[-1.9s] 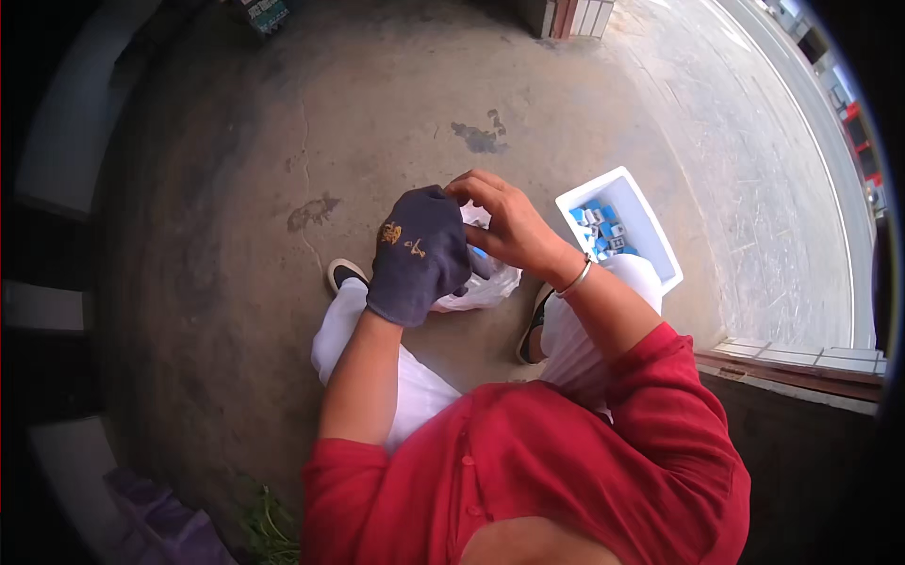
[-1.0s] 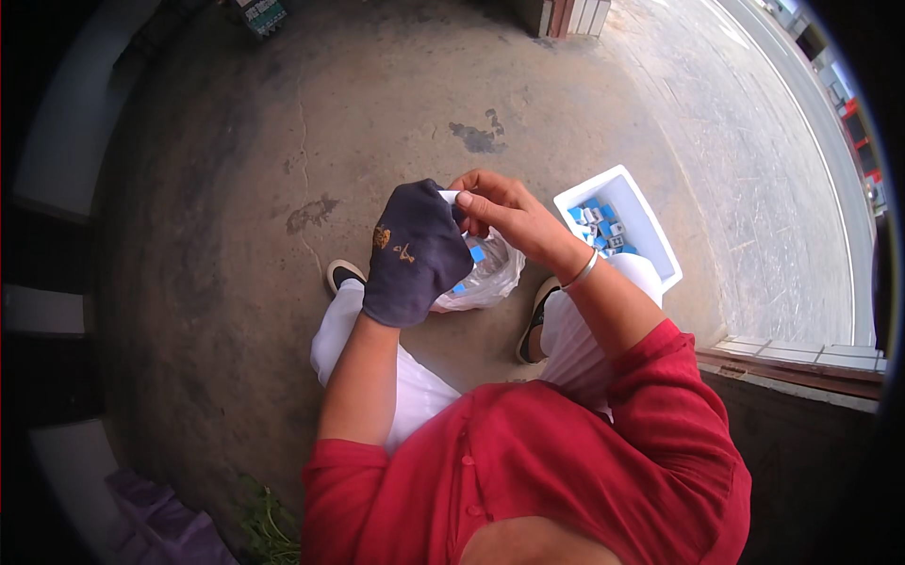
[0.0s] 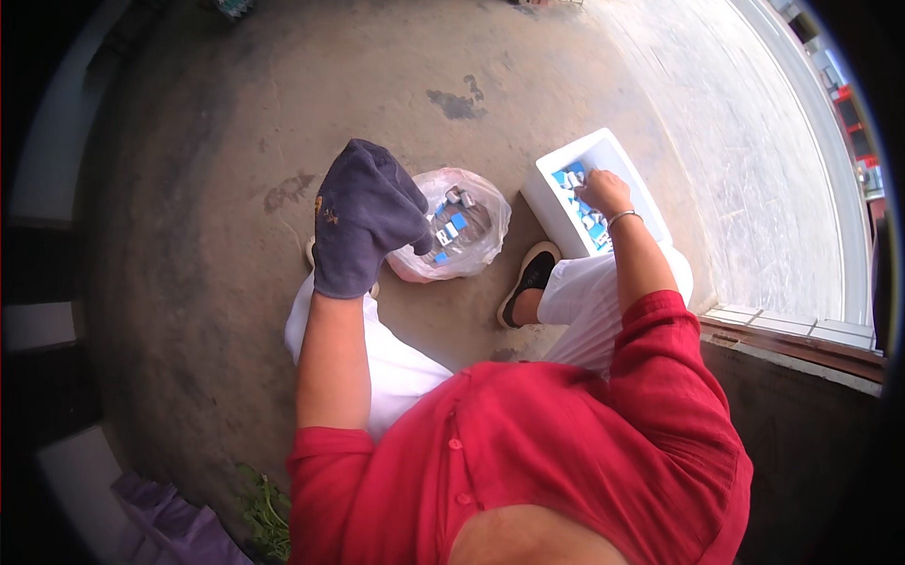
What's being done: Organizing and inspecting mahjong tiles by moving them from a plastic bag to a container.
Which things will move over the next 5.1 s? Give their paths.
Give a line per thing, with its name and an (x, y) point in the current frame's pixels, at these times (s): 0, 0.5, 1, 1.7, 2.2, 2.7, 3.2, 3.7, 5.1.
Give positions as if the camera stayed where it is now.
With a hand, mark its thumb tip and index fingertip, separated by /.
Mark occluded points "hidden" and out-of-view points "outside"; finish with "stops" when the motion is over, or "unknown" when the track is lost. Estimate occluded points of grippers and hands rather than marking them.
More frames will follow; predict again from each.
dark purple cloth: (362, 215) (355, 219) (352, 219) (350, 217) (350, 241) (387, 223) (372, 212) (359, 154) (395, 170)
blue and white mahjong tile: hidden hidden hidden (472, 215) (436, 182) (420, 172) (390, 152) (357, 102) hidden
left hand: (421, 226)/(413, 216) (414, 226)/(408, 215) (400, 233)/(411, 185) (389, 236)/(399, 187) (398, 231)/(396, 213) (428, 208)/(417, 190) (397, 176)/(392, 161) (393, 112)/(349, 94) (422, 141)/(414, 115)
right hand: (574, 189)/(586, 190) (483, 216)/(485, 206) (453, 220)/(449, 211) (479, 228)/(482, 214) (441, 194)/(433, 176) (425, 208)/(397, 174) (404, 175)/(382, 142) (429, 161)/(409, 137) (424, 94)/(412, 93)

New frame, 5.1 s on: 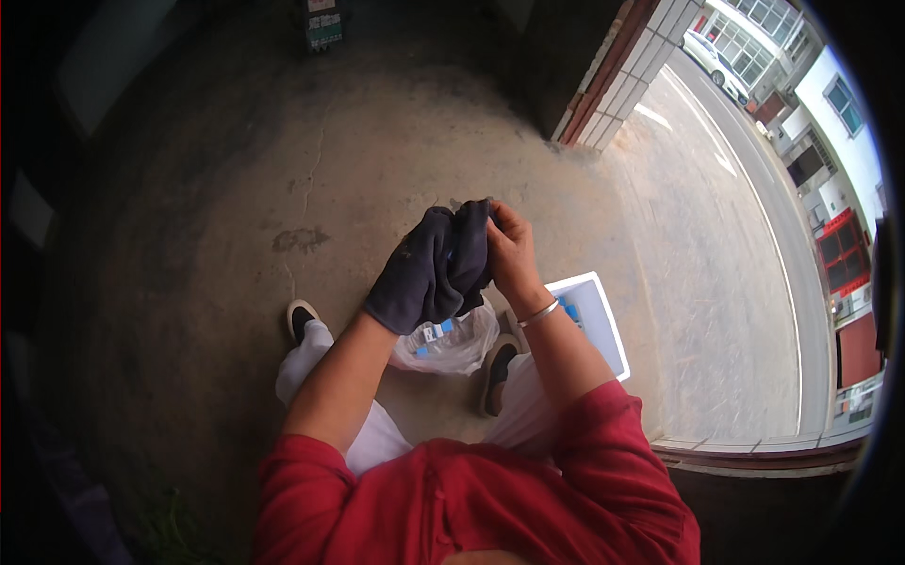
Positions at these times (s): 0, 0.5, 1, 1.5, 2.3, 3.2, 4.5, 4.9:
dark purple cloth: (434, 264) (427, 255) (435, 265) (439, 269) (428, 263) (418, 265) (407, 262) (423, 269)
blue and white mahjong tile: hidden (434, 215) (468, 244) (472, 236) (449, 227) (456, 217) (459, 224) (462, 230)
left hand: (463, 249)/(466, 227) (454, 230)/(432, 218) (489, 262)/(496, 242) (485, 263)/(489, 232) (461, 257)/(481, 219) (476, 258)/(474, 230) (444, 247)/(449, 236) (453, 273)/(462, 248)
right hand: (476, 212)/(464, 207) (526, 196)/(509, 180) (486, 227)/(471, 200) (477, 219)/(468, 201) (506, 205)/(485, 194) (485, 237)/(481, 197) (467, 254)/(464, 213) (466, 262)/(455, 232)

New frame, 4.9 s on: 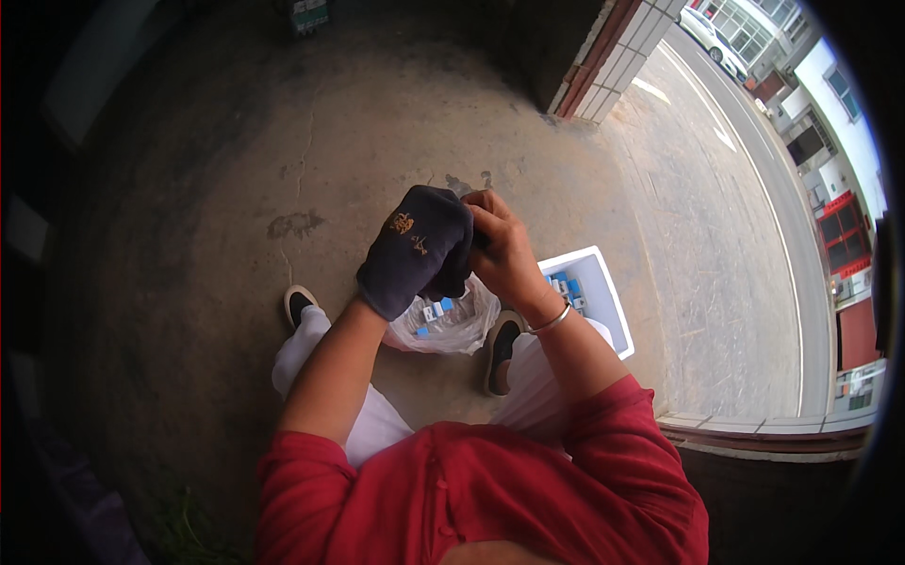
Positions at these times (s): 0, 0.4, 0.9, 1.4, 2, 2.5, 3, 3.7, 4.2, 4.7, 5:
blue and white mahjong tile: (460, 206) (464, 212) (468, 208) (464, 213) (462, 223) (454, 224) (462, 212) (453, 222) (456, 213) (449, 216) (449, 223)
left hand: (453, 251)/(461, 224) (464, 255)/(466, 214) (471, 237)/(462, 215) (455, 230)/(452, 215) (453, 234)/(455, 222) (445, 218)/(441, 203) (466, 228)/(464, 214) (461, 236)/(447, 225) (465, 235)/(450, 221) (440, 207)/(437, 219) (458, 242)/(436, 216)
right hand: (466, 239)/(453, 207) (474, 237)/(463, 204) (476, 232)/(466, 194) (463, 243)/(457, 194) (465, 256)/(451, 203) (463, 256)/(448, 208) (471, 245)/(455, 197) (465, 234)/(452, 208) (463, 240)/(460, 204) (463, 243)/(448, 209) (466, 248)/(449, 211)

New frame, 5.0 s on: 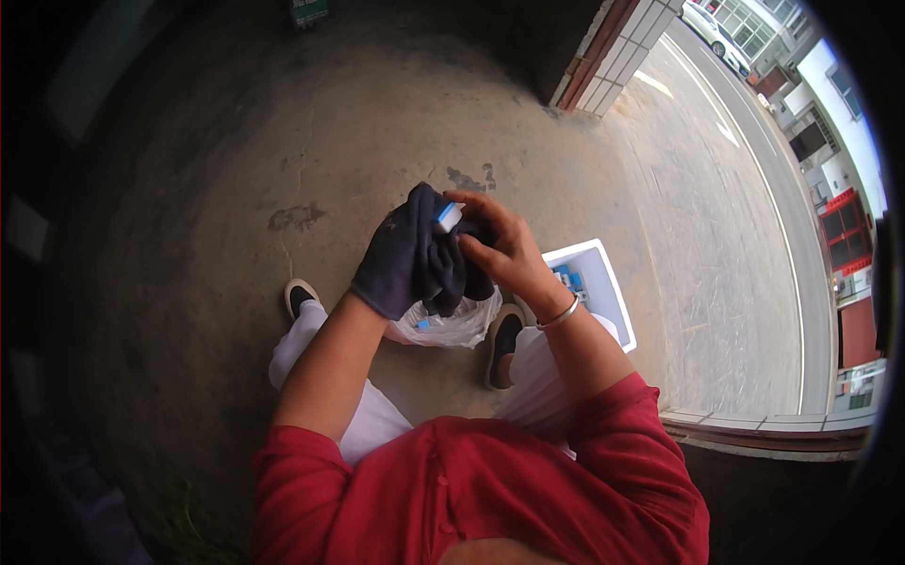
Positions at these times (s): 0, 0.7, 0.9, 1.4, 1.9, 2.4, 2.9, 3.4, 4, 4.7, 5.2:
dark purple cloth: (417, 257) (424, 254) (420, 252) (419, 253) (406, 254) (400, 253) (391, 256) (387, 261) (361, 294) (365, 290) (370, 280)
blue and white mahjong tile: (450, 216) (468, 199) (469, 205) (456, 204) (450, 206) (529, 204) hidden hidden hidden hidden hidden
left hand: (459, 235)/(437, 209) (473, 227)/(467, 210) (468, 241)/(462, 225) (462, 235)/(445, 212) (458, 243)/(447, 213) (443, 231)/(437, 219) (436, 251)/(428, 222) (432, 256)/(419, 236) (401, 297)/(412, 258) (384, 313)/(395, 281) (417, 295)/(415, 264)
right hand: (466, 241)/(450, 203) (477, 215)/(465, 193) (475, 227)/(469, 201) (469, 232)/(462, 197) (473, 248)/(453, 194) (530, 216)/(529, 200) (585, 270)/(587, 256) (470, 308)/(470, 299) (454, 301)/(451, 286) (453, 322)/(452, 318) (448, 313)/(448, 306)

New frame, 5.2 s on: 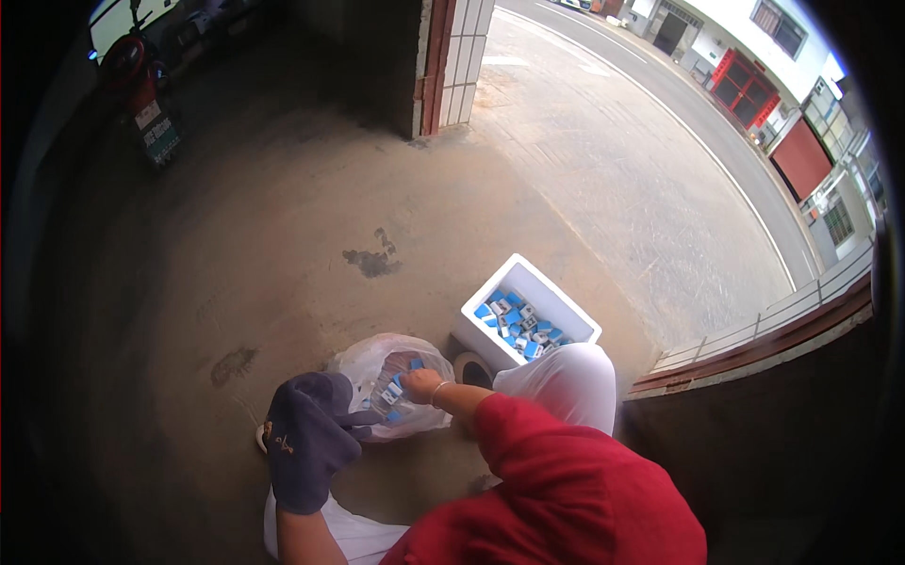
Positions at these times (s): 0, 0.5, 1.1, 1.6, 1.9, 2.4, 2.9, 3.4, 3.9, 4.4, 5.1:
dark purple cloth: (311, 435) (333, 410) (301, 410) (302, 400) (314, 406) (315, 409) (317, 397) (318, 413) stops
blue and white mahjong tile: (400, 379) (376, 378) (312, 374) (298, 405) (300, 405) (303, 405) (307, 406) (300, 430) (325, 465) hidden hidden
left hand: (360, 427)/(342, 402) (383, 383)/(353, 344) (272, 362)/(294, 346) (331, 379)/(304, 360) (358, 362)/(334, 328) (364, 376)/(329, 341) (364, 391)/(330, 336) (358, 372)/(343, 358) (373, 389)/(353, 361) (371, 378)/(346, 352) (378, 378)/(361, 364)
right hand: (410, 391)/(408, 385) (356, 378)/(314, 356) (349, 396)/(321, 360) (341, 323)/(331, 325) (315, 371)/(298, 344) (316, 375)/(304, 324) (331, 338)/(317, 322) (330, 380)/(317, 356) (330, 371)/(323, 355) (322, 384)/(310, 339) (325, 371)/(317, 349)

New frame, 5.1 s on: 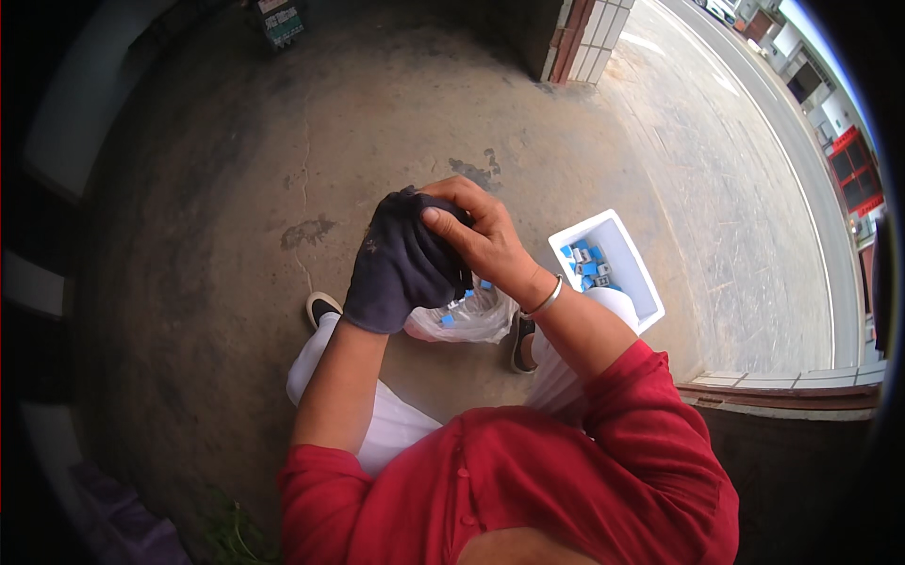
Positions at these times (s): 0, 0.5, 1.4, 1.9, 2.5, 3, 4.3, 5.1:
blue and white mahjong tile: hidden (403, 208) (401, 212) (409, 224) (416, 227) (405, 223) (409, 215) hidden
left hand: (467, 249)/(456, 231) (467, 220)/(455, 204) (471, 243)/(462, 215) (464, 237)/(449, 234) (455, 235)/(439, 223) (455, 237)/(439, 209) (448, 232)/(421, 224) (460, 259)/(463, 231)
right hand: (425, 219)/(422, 201) (451, 193)/(428, 186) (443, 207)/(422, 191) (423, 234)/(422, 207) (435, 218)/(429, 195) (457, 192)/(434, 183) (450, 210)/(434, 188) (426, 248)/(415, 207)

